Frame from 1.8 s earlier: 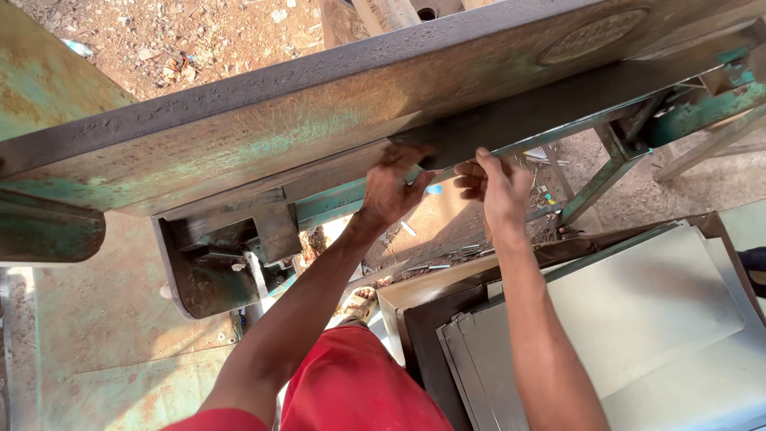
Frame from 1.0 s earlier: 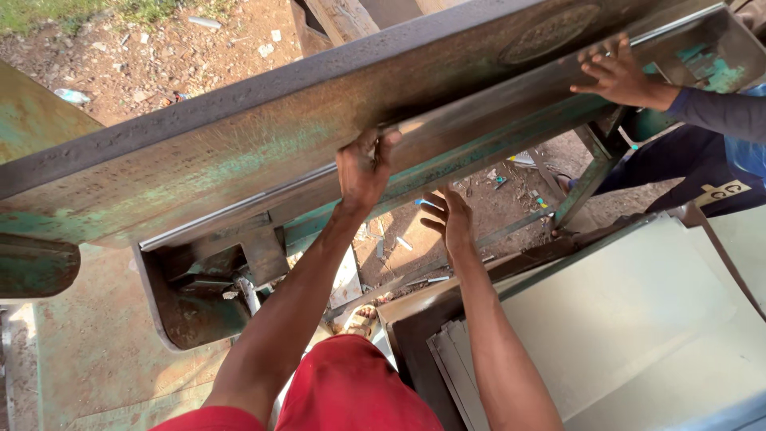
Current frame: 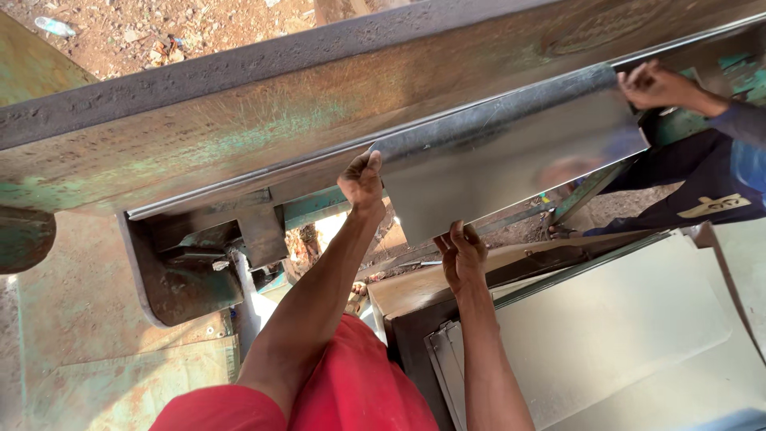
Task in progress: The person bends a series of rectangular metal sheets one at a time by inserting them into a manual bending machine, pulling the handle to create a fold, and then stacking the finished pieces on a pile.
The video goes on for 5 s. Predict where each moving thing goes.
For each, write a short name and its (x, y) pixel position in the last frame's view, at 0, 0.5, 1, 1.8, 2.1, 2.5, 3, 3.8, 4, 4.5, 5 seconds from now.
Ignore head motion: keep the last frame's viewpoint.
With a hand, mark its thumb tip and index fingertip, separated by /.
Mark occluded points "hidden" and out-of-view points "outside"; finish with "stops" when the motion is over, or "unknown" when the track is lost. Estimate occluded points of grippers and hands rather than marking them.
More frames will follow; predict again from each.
rectangular metal sheet: (509, 153) (512, 148) (514, 148) (508, 150) (550, 124) (543, 128) (702, 279) outside outside hidden hidden
rectangular metal sheet: (604, 335) (604, 335) (604, 335) (604, 335) (604, 335) (604, 335) (604, 335) (667, 291) (650, 277) (540, 168) (534, 166)
left hand: (378, 154)/(375, 151) (374, 150)/(371, 148) (373, 148)/(370, 145) (394, 186)/(391, 198) (387, 153)/(386, 167) (384, 160)/(385, 167) (462, 291)/(456, 302) (548, 289)/(551, 272) (565, 279)/(566, 269) (399, 173)/(394, 170) (389, 160)/(386, 156)
right hand: (456, 222)/(453, 220) (454, 217)/(451, 218) (454, 218)/(450, 214) (451, 216)/(444, 216) (470, 175)/(464, 182) (530, 167)/(506, 157) (687, 276)/(680, 274) outside (613, 360)/(620, 362) (466, 235)/(463, 234) (460, 226)/(457, 223)

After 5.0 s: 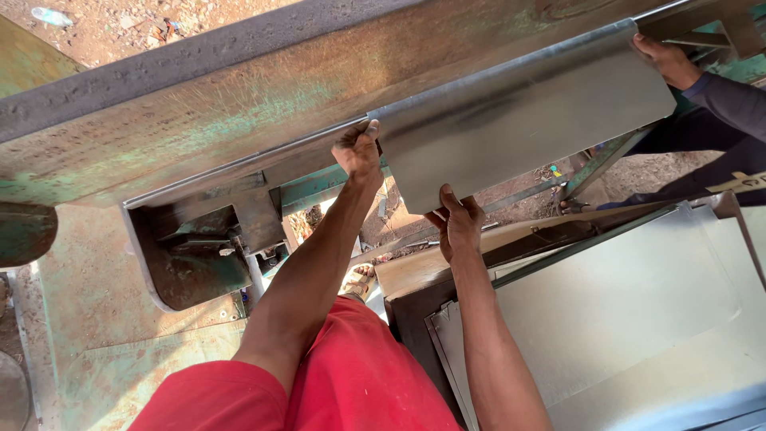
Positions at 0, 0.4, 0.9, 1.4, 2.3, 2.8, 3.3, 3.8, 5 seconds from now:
rectangular metal sheet: (521, 116) (524, 109) (527, 114) (543, 86) (534, 53) (501, 121) (509, 118) (506, 115) (533, 107)
left hand: (375, 122)/(371, 118) (372, 119)/(369, 116) (373, 126)/(374, 120) (422, 185)/(416, 146) (390, 75)/(377, 89) (374, 139)/(376, 140) (374, 123)/(371, 122) (368, 119)/(366, 121) (401, 156)/(403, 167)
right hand: (447, 185)/(444, 183) (446, 182)/(442, 183) (448, 184)/(444, 189) (468, 141)/(466, 140) (451, 163)/(435, 163) (459, 197)/(454, 202) (453, 198)/(445, 194) (450, 195)/(442, 193) (457, 175)/(453, 172)

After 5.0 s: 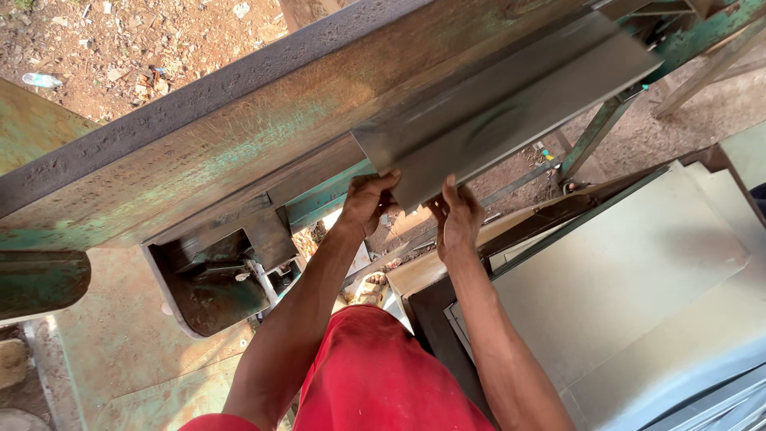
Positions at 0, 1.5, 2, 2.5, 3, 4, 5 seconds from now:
rectangular metal sheet: (505, 110) outside outside hidden hidden hidden hidden
rectangular metal sheet: (604, 281) (674, 274) (665, 246) (523, 144) (510, 139) (518, 141) (549, 97)
left hand: (395, 168)/(398, 178) (560, 276)/(557, 246) (574, 240)/(570, 234) (377, 163)/(372, 161) (371, 154)/(366, 152) (364, 173)/(370, 159) (401, 145)/(402, 150)
right hand: (448, 179)/(444, 177) outside (639, 318)/(641, 311) (458, 219)/(462, 214) (448, 212)/(452, 211) (453, 210)/(454, 223) (488, 211)/(471, 210)

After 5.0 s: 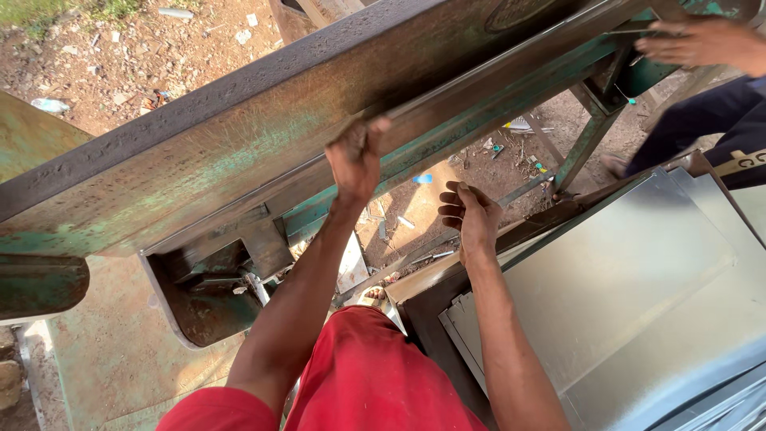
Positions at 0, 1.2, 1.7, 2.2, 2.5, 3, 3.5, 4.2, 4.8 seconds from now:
rectangular metal sheet: (503, 66) (484, 127) (487, 124) (490, 125) (497, 128) (488, 122) (512, 97) outside outside
rectangular metal sheet: (592, 285) (592, 285) (592, 285) (592, 285) (592, 285) (592, 285) (592, 285) (592, 285) (626, 220)
left hand: (379, 123)/(380, 128) (359, 148)/(355, 147) (358, 148)/(353, 147) (357, 149)/(352, 148) (353, 148)/(349, 146) (388, 188)/(388, 197) (369, 161)/(370, 170) (490, 266)/(480, 269) (541, 245)/(541, 233)
right hand: (463, 186)/(448, 187) (443, 200)/(441, 199) (442, 196)/(441, 199) (441, 196)/(439, 196) (444, 196)/(440, 197) (442, 193)/(439, 193) (493, 134)/(479, 136) (727, 332)/(748, 346) (682, 395)/(726, 404)

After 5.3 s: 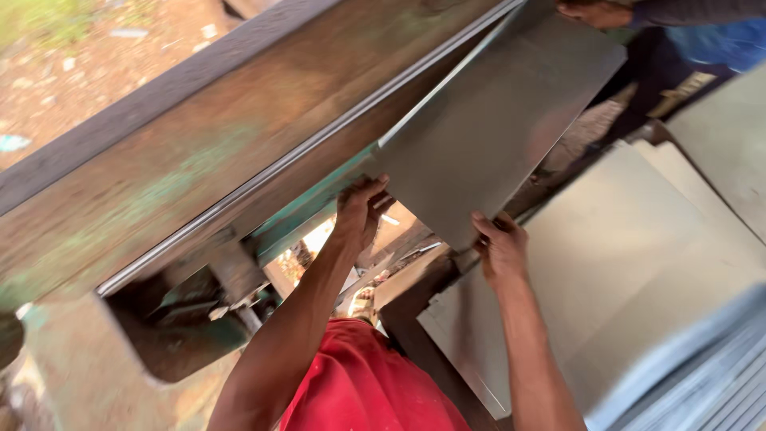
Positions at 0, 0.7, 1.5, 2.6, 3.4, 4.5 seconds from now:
rectangular metal sheet: (503, 126) (437, 111) (435, 113) (420, 77) (394, 85) (427, 121)
left hand: (380, 178)/(380, 174) (312, 155)/(307, 154) (314, 154)/(310, 150) (318, 158)/(315, 151) (312, 132)/(299, 158) (308, 160)/(304, 160)
right hand: (471, 212)/(477, 214) (385, 202)/(387, 202) (385, 202)/(386, 200) (408, 172)/(396, 173) (398, 171)/(388, 167) (396, 207)/(400, 196)

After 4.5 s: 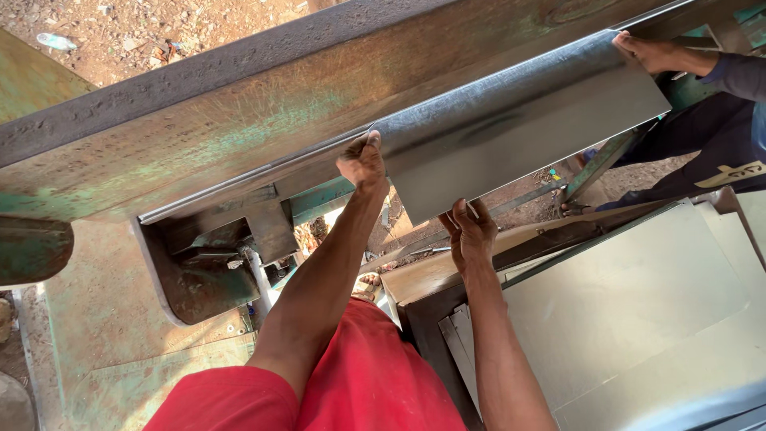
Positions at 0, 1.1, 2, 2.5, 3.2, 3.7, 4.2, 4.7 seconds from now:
rectangular metal sheet: (517, 126) (526, 125) (559, 105) (649, 175) outside outside hidden hidden
rectangular metal sheet: (610, 305) (610, 305) (610, 305) (610, 305) (633, 283) (614, 220) (539, 138) (536, 137)
left hand: (376, 134)/(373, 134) (376, 135)/(377, 135) (382, 145)/(381, 150) (422, 213)/(429, 214) (546, 285)/(555, 260) (552, 227)/(554, 223) (397, 153)/(392, 150) (392, 149)/(385, 145)
right hand: (458, 202)/(462, 192) (459, 197)/(461, 187) (527, 141)/(502, 138) (615, 181)/(586, 190) outside (611, 294)/(618, 292) (477, 216)/(479, 215) (470, 210)/(474, 211)

